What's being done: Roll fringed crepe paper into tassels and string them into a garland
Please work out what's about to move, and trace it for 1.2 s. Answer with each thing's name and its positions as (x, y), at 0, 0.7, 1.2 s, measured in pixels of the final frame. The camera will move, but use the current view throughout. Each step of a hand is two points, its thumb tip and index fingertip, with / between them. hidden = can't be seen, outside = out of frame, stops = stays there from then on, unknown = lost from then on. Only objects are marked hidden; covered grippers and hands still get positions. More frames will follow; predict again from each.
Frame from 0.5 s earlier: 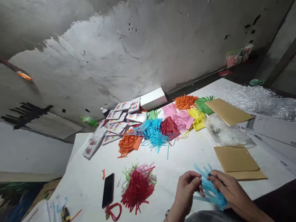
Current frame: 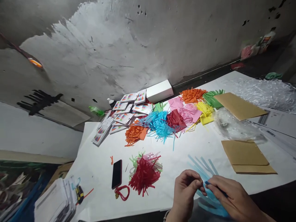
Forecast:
left hand: (202, 182)/(199, 179) (208, 191)/(208, 185) (206, 190)/(207, 183)
right hand: (209, 185)/(208, 195) (210, 188)/(213, 200) (210, 190)/(209, 199)

